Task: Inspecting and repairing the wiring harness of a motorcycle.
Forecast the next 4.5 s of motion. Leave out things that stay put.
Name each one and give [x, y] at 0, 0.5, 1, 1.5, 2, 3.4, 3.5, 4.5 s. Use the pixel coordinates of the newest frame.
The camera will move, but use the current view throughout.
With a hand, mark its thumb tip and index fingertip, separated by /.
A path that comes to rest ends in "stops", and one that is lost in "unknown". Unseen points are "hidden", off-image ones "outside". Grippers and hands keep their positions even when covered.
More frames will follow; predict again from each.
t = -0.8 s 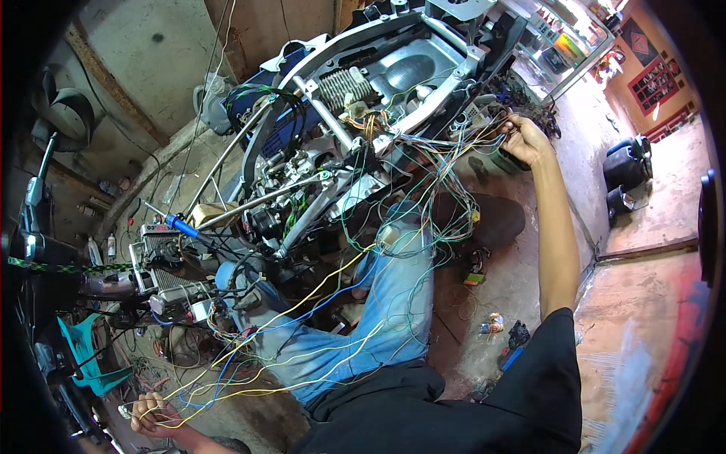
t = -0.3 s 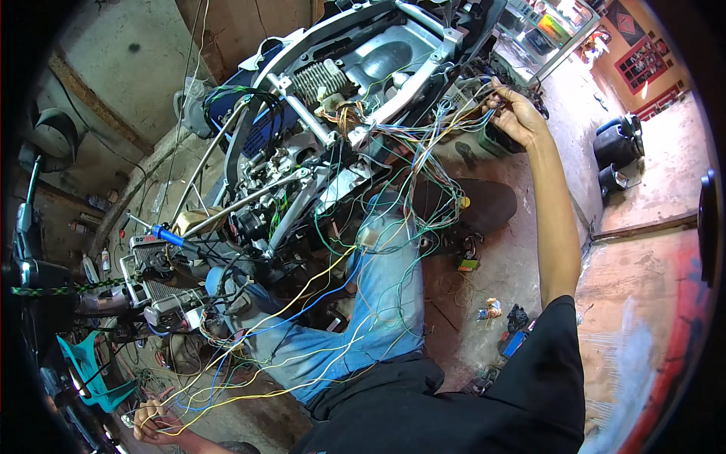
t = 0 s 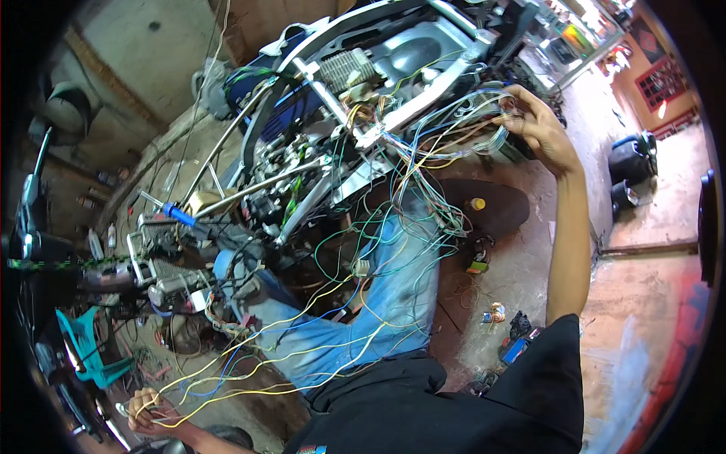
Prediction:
multicolored wiring harness: [397, 216] [367, 268] [363, 258] [468, 237] [487, 221] [363, 260] [365, 259] [493, 263]
left hand: [133, 418]/[147, 426] [141, 432]/[156, 441] [146, 416]/[158, 423] [159, 335]/[162, 343] [124, 317]/[143, 305] [300, 335]/[293, 309] [303, 334]/[295, 309] [503, 273]/[500, 302]
right hand: [507, 123]/[498, 96] [445, 239]/[428, 201] [427, 260]/[422, 243] [550, 203]/[550, 177] [589, 110]/[587, 107] [441, 256]/[441, 251] [455, 250]/[453, 245] [569, 310]/[590, 249]

